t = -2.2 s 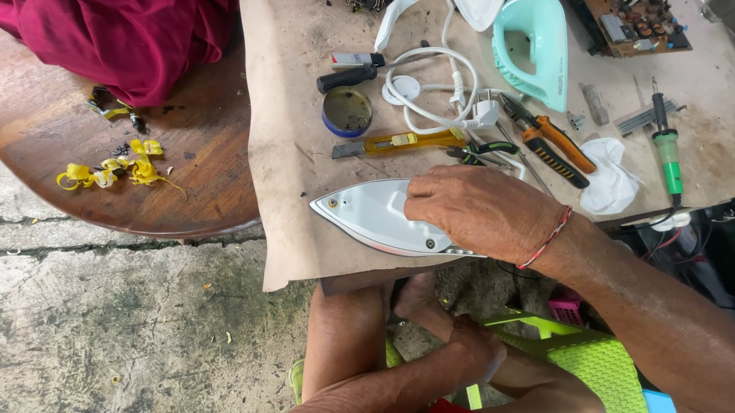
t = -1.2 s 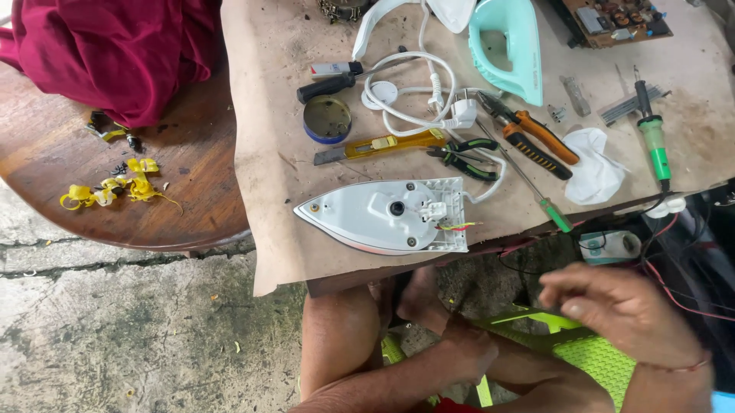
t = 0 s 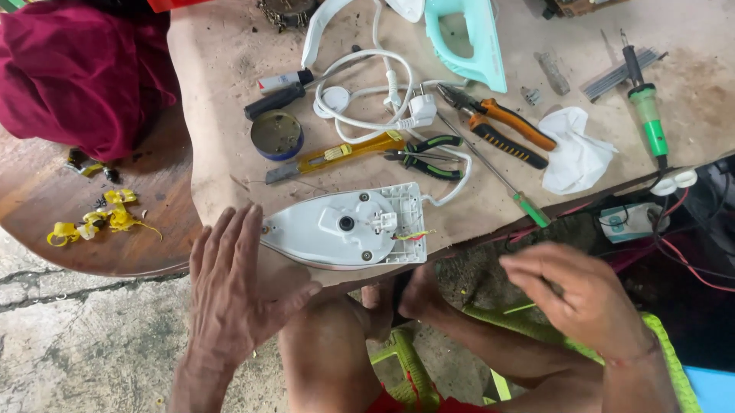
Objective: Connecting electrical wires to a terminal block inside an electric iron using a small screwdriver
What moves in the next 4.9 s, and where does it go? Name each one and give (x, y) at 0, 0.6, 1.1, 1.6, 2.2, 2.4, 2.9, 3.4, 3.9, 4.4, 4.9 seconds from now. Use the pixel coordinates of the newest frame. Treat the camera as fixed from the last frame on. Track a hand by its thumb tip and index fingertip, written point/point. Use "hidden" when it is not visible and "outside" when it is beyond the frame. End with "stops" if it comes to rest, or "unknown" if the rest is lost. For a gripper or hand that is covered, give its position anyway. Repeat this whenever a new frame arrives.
small white terminal block: (529, 95) (529, 95) (529, 95) (532, 100) (536, 137) (497, 224) (459, 315) (459, 319) (459, 317) (458, 324) (474, 293)
left hand: (316, 291)/(258, 212) (329, 277)/(298, 190) (333, 279)/(302, 200) (328, 272)/(305, 190) (334, 274)/(307, 186) (357, 302)/(321, 236) (448, 321)/(451, 296) (445, 324)/(457, 293) (452, 333)/(452, 293) (452, 336)/(449, 308) (409, 261)/(407, 238)
right hand: (510, 285)/(497, 261) (453, 204)/(443, 200) (470, 208)/(456, 190) (540, 97)/(531, 82) (532, 151)/(530, 128) (497, 242)/(483, 216) (465, 329)/(454, 301) (468, 334)/(463, 303) (470, 332)/(465, 304) (467, 343)/(460, 313) (473, 307)/(478, 287)

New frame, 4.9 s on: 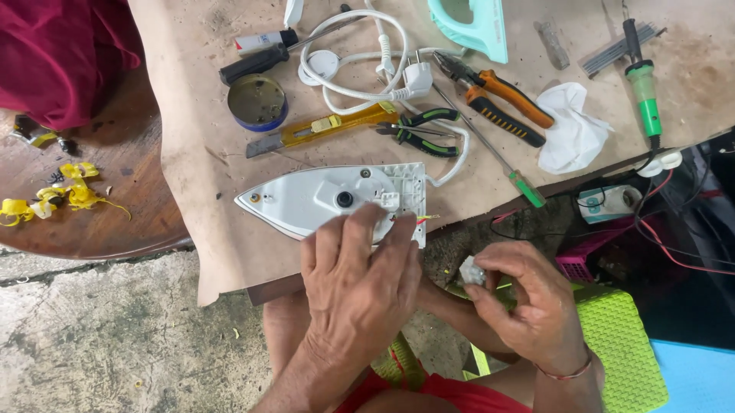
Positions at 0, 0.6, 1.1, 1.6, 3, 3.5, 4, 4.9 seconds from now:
small white terminal block: (472, 272) (489, 227) (498, 222) (486, 218) (413, 210) (430, 211) (439, 213) (445, 207)
left hand: (407, 239)/(406, 214) (394, 228)/(399, 221) (409, 213)/(406, 207) (409, 224)/(407, 222) (401, 228)/(396, 221) (393, 222)/(394, 214) (412, 220)/(411, 214) (414, 230)/(413, 228)
right hand: (471, 286)/(477, 266) (492, 243)/(481, 213) (511, 231)/(486, 208) (501, 228)/(476, 200) (428, 226)/(412, 192) (440, 225)/(431, 192) (450, 226)/(440, 195) (452, 221)/(444, 194)

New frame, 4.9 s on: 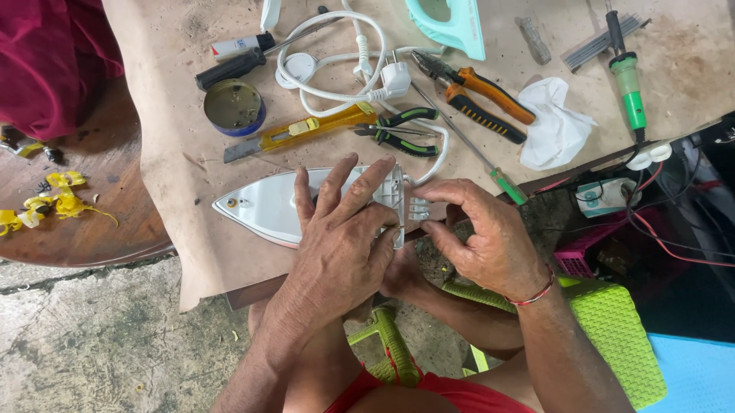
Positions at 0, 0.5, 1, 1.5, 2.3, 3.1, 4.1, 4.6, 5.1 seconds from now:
left hand: (393, 232)/(391, 230) (388, 218)/(394, 216) (393, 206)/(403, 209) (381, 205)/(399, 213) (386, 207)/(395, 206) (387, 209)/(391, 206) (386, 204)/(389, 212) (387, 211)/(394, 215) (386, 211)/(395, 214)
right hand: (430, 222)/(420, 195) (421, 233)/(417, 204) (431, 225)/(436, 202) (431, 226)/(441, 205) (434, 224)/(441, 201) (438, 220)/(442, 199) (429, 230)/(438, 202) (428, 229)/(434, 199) (425, 234)/(433, 206)

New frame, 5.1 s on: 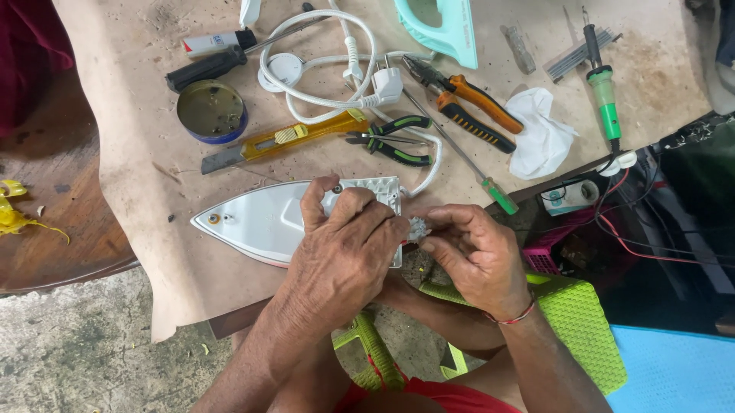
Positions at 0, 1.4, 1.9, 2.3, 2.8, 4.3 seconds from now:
small white terminal block: (417, 229) (389, 259) (421, 256) (421, 267) (418, 268) (418, 281)
thin silver screwdriver: hidden (400, 141) (400, 141) (400, 141) (394, 138) (469, 340)
left hand: (390, 226)/(398, 229) (395, 344)/(385, 308) (410, 267)/(421, 251) (411, 277)/(413, 264) (406, 279)/(419, 268) (406, 294)/(420, 277)
right hand: (424, 246)/(431, 217) (394, 274)/(411, 252) (433, 266)/(440, 243) (509, 208)/(504, 196) (407, 144)/(401, 135) (454, 341)/(457, 327)

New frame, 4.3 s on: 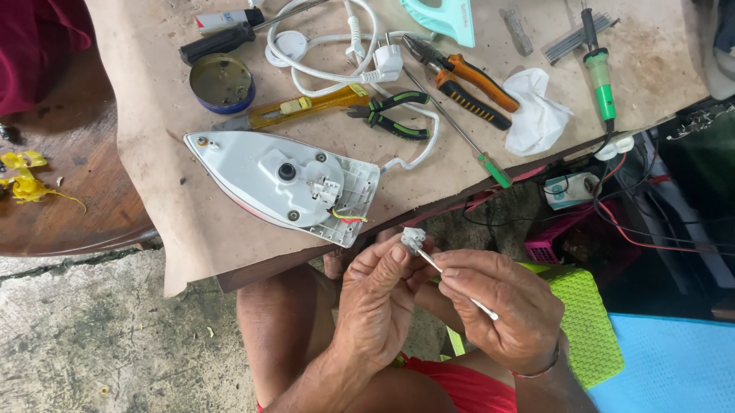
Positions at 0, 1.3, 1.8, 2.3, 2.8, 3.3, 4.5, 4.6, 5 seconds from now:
small white terminal block: (412, 240) (425, 257) (457, 247) (446, 243) (429, 239) (424, 242) (412, 244) (416, 248) (415, 253)
thin silver screwdriver: (456, 282) (481, 296) (518, 256) (505, 250) (520, 286) (505, 288) hidden hidden hidden
left hand: (401, 251)/(415, 238) (420, 272)/(417, 254) (460, 267)/(447, 251) (450, 261)/(438, 249) (418, 253)/(428, 241) (401, 245)/(416, 251) (404, 262)/(400, 246) (407, 264)/(406, 249) (404, 269)/(405, 256)
right hand: (444, 289)/(446, 275) (472, 293)/(473, 289) (512, 258)/(522, 251) (498, 252)/(511, 248) (514, 284)/(518, 271) (492, 287)/(498, 276) (483, 269)/(468, 251) (436, 274)/(439, 236) (421, 263)/(424, 236)

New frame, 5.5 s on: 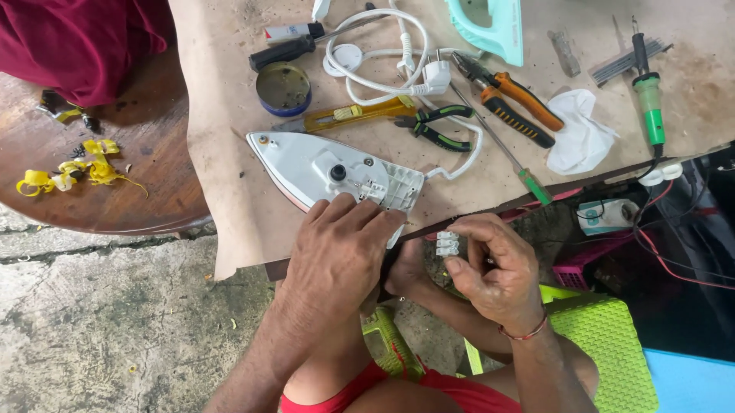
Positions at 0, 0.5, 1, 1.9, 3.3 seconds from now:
small white terminal block: (447, 243) (449, 237) (465, 232) (453, 211) (438, 211)
left hand: (385, 224)/(392, 217) (378, 241)/(389, 239) (384, 242)/(391, 238) (416, 199)/(424, 201) (419, 198)/(419, 211)
right hand: (450, 257)/(452, 232) (455, 248)/(449, 224) (479, 242)/(456, 218) (456, 221)/(458, 194) (444, 220)/(445, 192)

